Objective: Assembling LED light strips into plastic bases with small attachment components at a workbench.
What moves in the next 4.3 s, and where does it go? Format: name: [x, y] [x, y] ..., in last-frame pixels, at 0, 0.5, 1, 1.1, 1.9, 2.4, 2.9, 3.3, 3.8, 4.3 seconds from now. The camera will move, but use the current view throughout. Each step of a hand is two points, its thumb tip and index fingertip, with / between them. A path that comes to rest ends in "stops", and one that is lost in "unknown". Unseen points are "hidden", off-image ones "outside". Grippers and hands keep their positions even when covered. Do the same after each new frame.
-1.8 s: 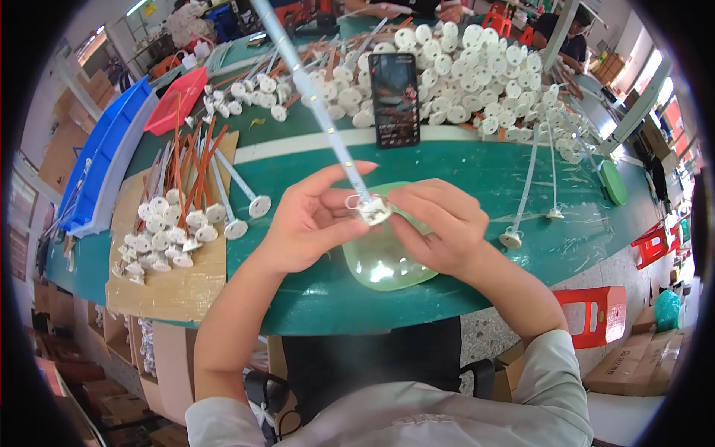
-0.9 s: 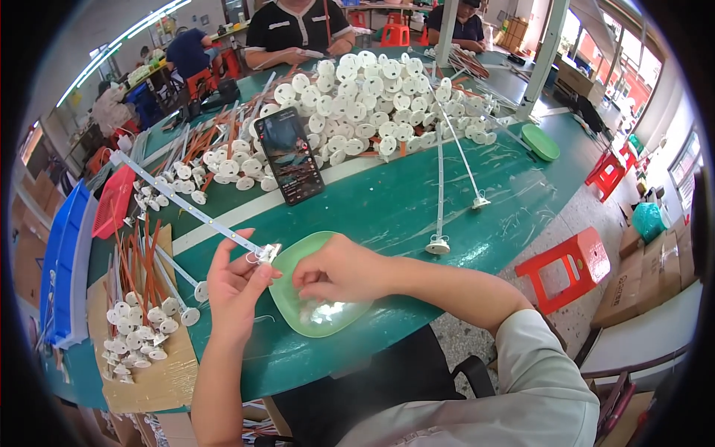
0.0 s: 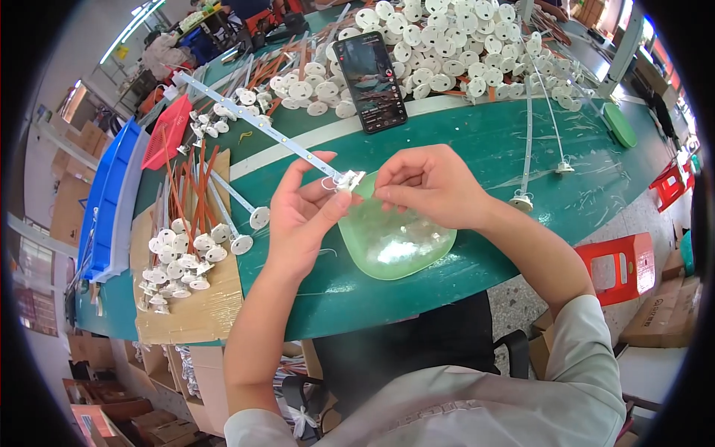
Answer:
LED strip with round white base: [271, 133] [284, 215] [268, 209] [270, 214] [266, 202] [135, 163] hidden hidden hidden hidden
LED strip with round white base and orange back: [553, 120] [553, 120] [553, 120] [553, 120] [553, 120] [553, 120] [553, 120] [561, 117] [498, 63] [253, 106]
left hand: [345, 193]/[330, 153] [354, 227]/[348, 170] [354, 243]/[352, 183] [362, 238]/[355, 181] [363, 229]/[363, 179] [193, 167]/[209, 161] [150, 212]/[134, 223] [201, 205]/[192, 204] [418, 244]/[427, 205] [316, 205]/[367, 165]
right hand: [385, 196]/[377, 191] [378, 216]/[373, 208] [385, 224]/[379, 216] [384, 218]/[383, 210] [384, 218]/[380, 212] [457, 170]/[436, 168] [518, 138]/[533, 149] [550, 125]/[559, 129] [454, 128]/[433, 148] [370, 198]/[360, 168]

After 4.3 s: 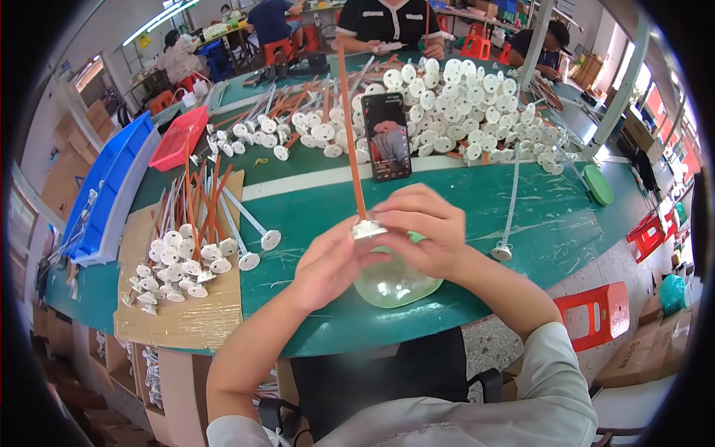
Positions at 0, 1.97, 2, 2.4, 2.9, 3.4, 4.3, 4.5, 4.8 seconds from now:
LED strip with round white base and orange back: [352, 151] [259, 207] [262, 203] [281, 201] [284, 204] [290, 212] [311, 228] [314, 220] [295, 222]
left hand: [344, 233]/[384, 208] [360, 241]/[355, 207] [361, 242]/[355, 209] [364, 240]/[359, 210] [365, 241]/[362, 215] [377, 259]/[375, 226] [383, 267]/[381, 237] [386, 265]/[383, 237] [380, 270]/[376, 241]
right hand: [382, 235]/[383, 210] [387, 280]/[383, 274] [388, 280]/[384, 276] [385, 264]/[382, 261] [387, 244]/[381, 241] [388, 218]/[388, 214] [386, 228]/[381, 223] [392, 224]/[389, 221] [385, 233]/[383, 227]

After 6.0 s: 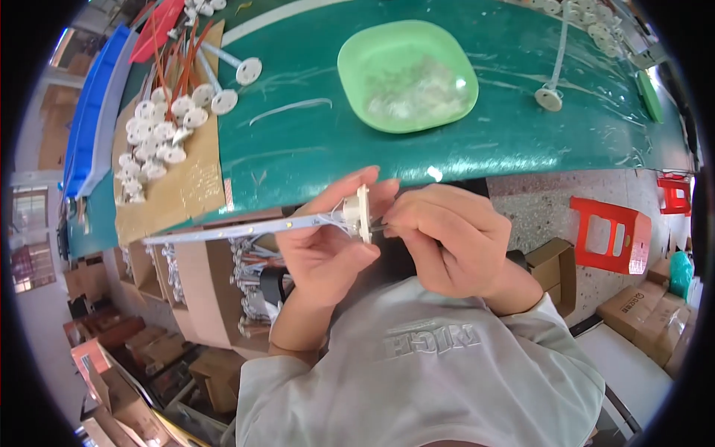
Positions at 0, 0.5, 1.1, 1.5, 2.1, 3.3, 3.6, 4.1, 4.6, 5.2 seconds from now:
LED strip with round white base and orange back: [266, 228] [308, 287] [299, 280] [269, 228] [209, 239] hidden hidden hidden hidden hidden
LED strip with round white base: [561, 48] [561, 48] [561, 48] [561, 48] [561, 48] [559, 54] [559, 58] [323, 60] [294, 51] [248, 74]
left hand: [372, 259]/[350, 172] [384, 318]/[388, 241] [417, 304]/[410, 224] [353, 281]/[355, 204] [348, 295]/[343, 220] [245, 146]/[244, 143] [375, 185]/[379, 165] [351, 206]/[372, 143] [353, 217]/[378, 168] [330, 173]/[330, 130]
right hand: [410, 216]/[402, 214] [432, 285]/[432, 292] [449, 289]/[461, 285] [392, 253]/[385, 237] [358, 242]/[345, 241] [546, 118]/[552, 99] [537, 149]/[556, 133] [388, 197]/[378, 160] [406, 183]/[392, 167] [414, 118]/[404, 95]

